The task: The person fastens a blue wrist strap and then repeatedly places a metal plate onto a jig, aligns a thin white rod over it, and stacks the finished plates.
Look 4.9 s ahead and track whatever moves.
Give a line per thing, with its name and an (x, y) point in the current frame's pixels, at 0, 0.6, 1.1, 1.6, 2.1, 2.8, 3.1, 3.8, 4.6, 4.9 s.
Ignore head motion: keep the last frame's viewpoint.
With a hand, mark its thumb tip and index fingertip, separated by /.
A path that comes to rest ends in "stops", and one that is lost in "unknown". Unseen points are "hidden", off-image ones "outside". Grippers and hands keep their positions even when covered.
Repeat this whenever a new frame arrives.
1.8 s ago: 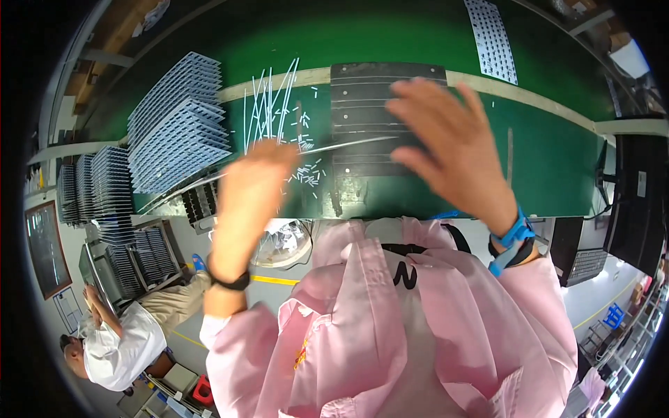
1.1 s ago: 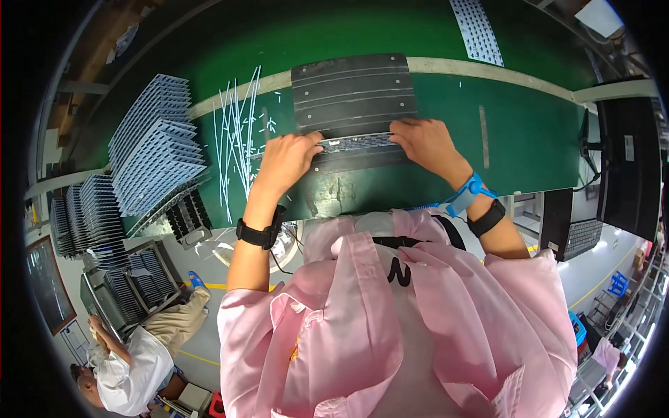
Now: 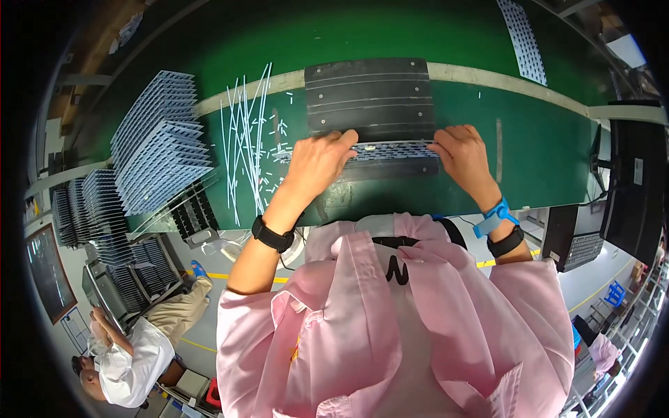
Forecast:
white perforated keyboard plate: (358, 152) (376, 132) (371, 127) (373, 161) (376, 159) (376, 128) (377, 121) (348, 144) (350, 160) (349, 131)
thin white strip: hidden hidden hidden hidden hidden hidden (384, 159) (226, 171) hidden hidden
left hand: (356, 154)/(345, 144) (336, 111)/(323, 83) (273, 134)/(244, 115) (312, 158)/(307, 152) (317, 153)/(311, 149) (316, 111)/(308, 103) (311, 122)/(308, 118) (250, 202)/(240, 202) (312, 166)/(304, 162) (315, 117)/(309, 107)
right hand: (434, 148)/(441, 143) (433, 107)/(438, 95) (448, 118)/(458, 113) (443, 147)/(452, 145) (446, 146)/(453, 148) (429, 102)/(435, 97) (443, 107)/(448, 99) (424, 125)/(432, 120) (405, 150)/(413, 150) (395, 99)/(397, 94)

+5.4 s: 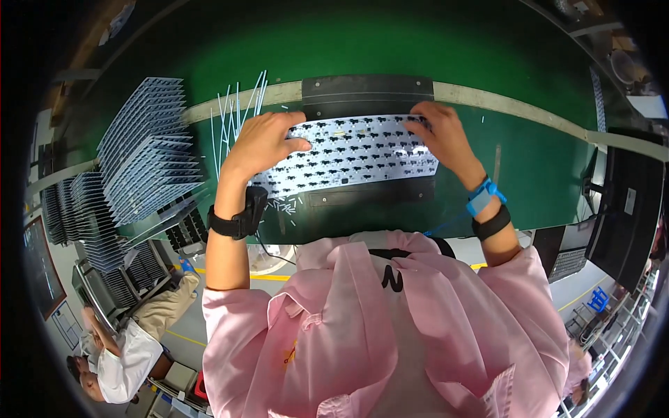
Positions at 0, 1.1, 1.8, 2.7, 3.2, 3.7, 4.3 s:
white perforated keyboard plate: (347, 153) (366, 145) (299, 114) (505, 69) stops
white perforated keyboard plate: hidden hidden hidden hidden (164, 220) (301, 172) (344, 151)
left hand: (308, 144)/(296, 125) (315, 160)/(304, 156) (273, 156)/(255, 154) (366, 87)/(365, 73) (160, 231)/(156, 223) (315, 165)/(324, 153) (335, 152)/(334, 141)
right hand: (417, 113)/(422, 103) (421, 148)/(408, 159) (321, 176)/(326, 184) (400, 152)/(395, 158) (370, 166)/(378, 183) (391, 145)/(401, 136) (414, 146)/(422, 143)

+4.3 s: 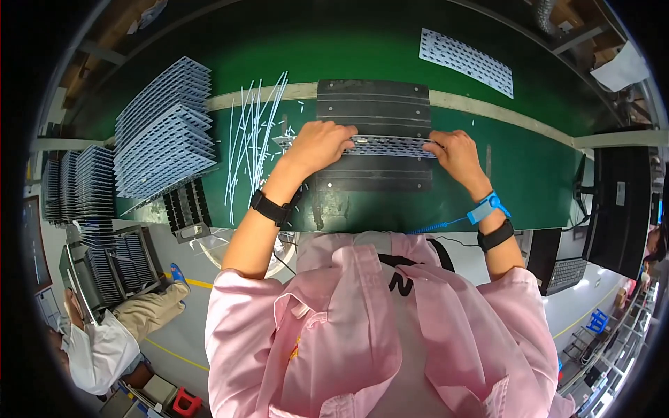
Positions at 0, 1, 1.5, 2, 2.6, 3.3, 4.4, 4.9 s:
white perforated keyboard plate: (361, 145) (441, 157) (441, 142) (468, 157) (352, 151) (360, 113) (352, 104) (347, 113)
left hand: (352, 144)/(352, 135) (266, 185)/(259, 177) (279, 200)/(274, 195) (265, 185)/(260, 180) (300, 150)/(298, 141) (317, 113)/(315, 108) (317, 102)/(310, 87) (314, 112)/(301, 102)
right hand: (426, 145)/(434, 143) (484, 145)/(492, 147) (487, 127)/(492, 129) (508, 141)/(513, 145) (402, 144)/(414, 138) (408, 111)/(418, 112) (397, 95)/(403, 87) (387, 111)/(393, 109)

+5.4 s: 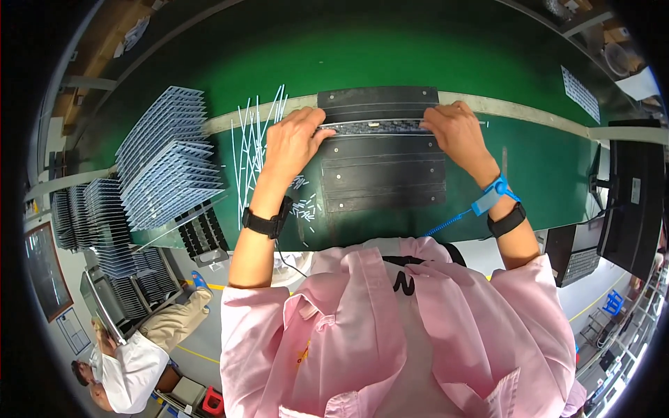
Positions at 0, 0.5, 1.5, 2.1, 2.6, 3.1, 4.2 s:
white perforated keyboard plate: (376, 127) (382, 114) (393, 128) (393, 135) (392, 110) (416, 104) (379, 104)
thin white strip: hidden hidden hidden hidden hidden (350, 138) (257, 162)
left hand: (336, 133)/(318, 123) (328, 131)/(301, 131) (351, 130)/(339, 116) (351, 141)/(340, 130) (353, 93)/(345, 89) (310, 142)/(309, 142) (266, 159)/(263, 154)
right hand: (425, 124)/(432, 123) (465, 106)/(476, 103) (442, 124)/(450, 123) (442, 133)/(450, 131) (426, 87)/(430, 76) (477, 107)/(487, 102) (443, 104)/(453, 101)

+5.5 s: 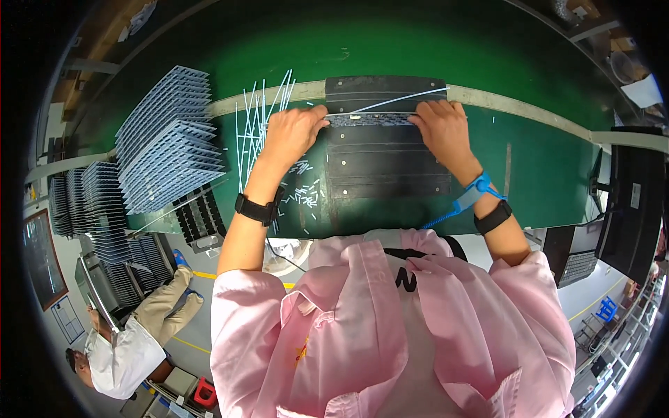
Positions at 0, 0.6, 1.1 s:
white perforated keyboard plate: (370, 120) (376, 131) (446, 30)
left hand: (328, 120)/(320, 115) (339, 133)/(334, 115) (433, 191)/(441, 159)
right hand: (414, 117)/(421, 111) (417, 113)/(425, 109) (471, 47)/(472, 50)

